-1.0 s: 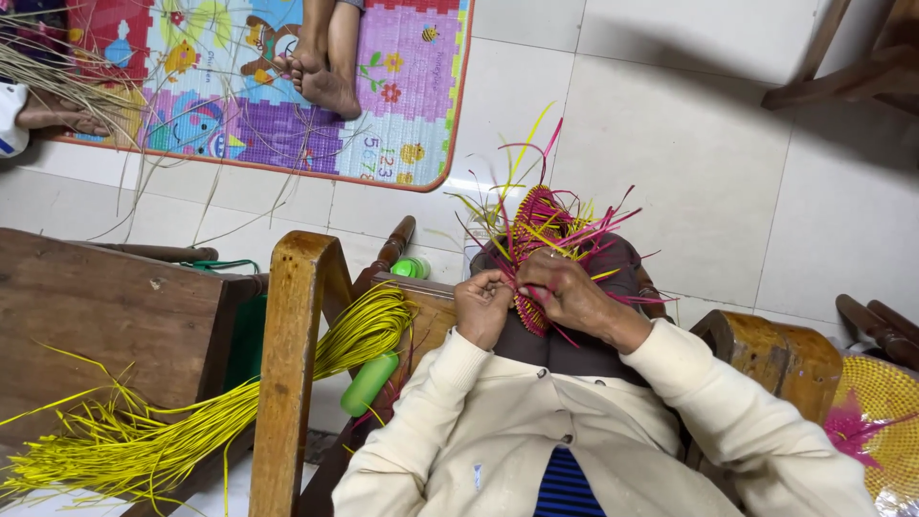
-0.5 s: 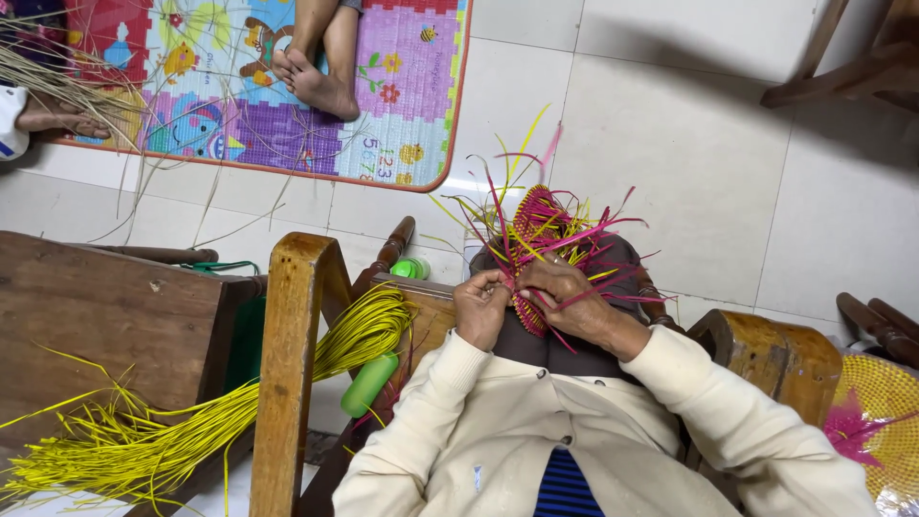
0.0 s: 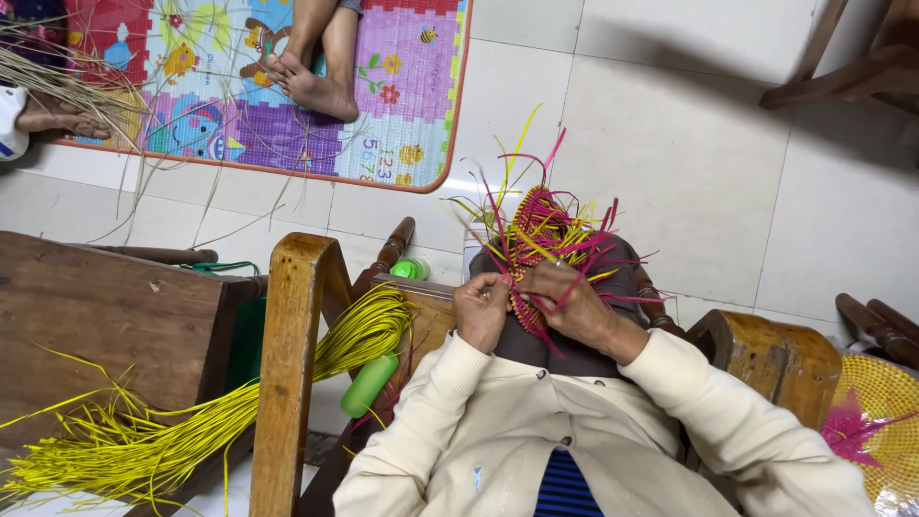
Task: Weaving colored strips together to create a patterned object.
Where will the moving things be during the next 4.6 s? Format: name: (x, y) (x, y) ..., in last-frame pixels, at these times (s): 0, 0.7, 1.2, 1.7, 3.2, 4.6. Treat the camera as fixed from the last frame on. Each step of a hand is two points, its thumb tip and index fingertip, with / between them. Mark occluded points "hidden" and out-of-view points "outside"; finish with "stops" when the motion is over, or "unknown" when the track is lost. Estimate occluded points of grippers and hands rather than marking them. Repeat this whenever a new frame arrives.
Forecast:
right hand: (519, 293)/(515, 295) (504, 268)/(494, 273) (521, 276)/(510, 266) (532, 281)/(505, 267) (521, 273)/(513, 267) (528, 254)/(540, 262)

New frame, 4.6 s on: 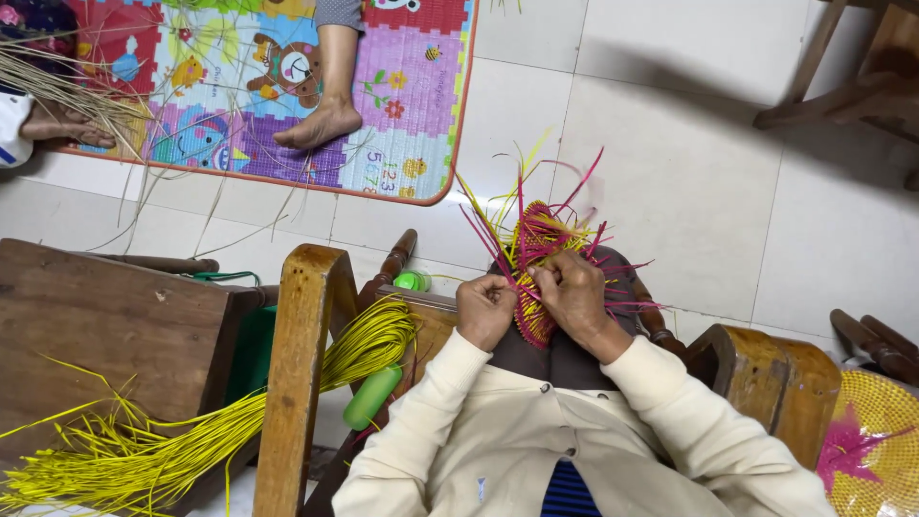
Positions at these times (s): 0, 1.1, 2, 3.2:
right hand: (536, 266)/(547, 274) (541, 279)/(534, 277) (519, 297)/(514, 292) (536, 299)/(532, 293)

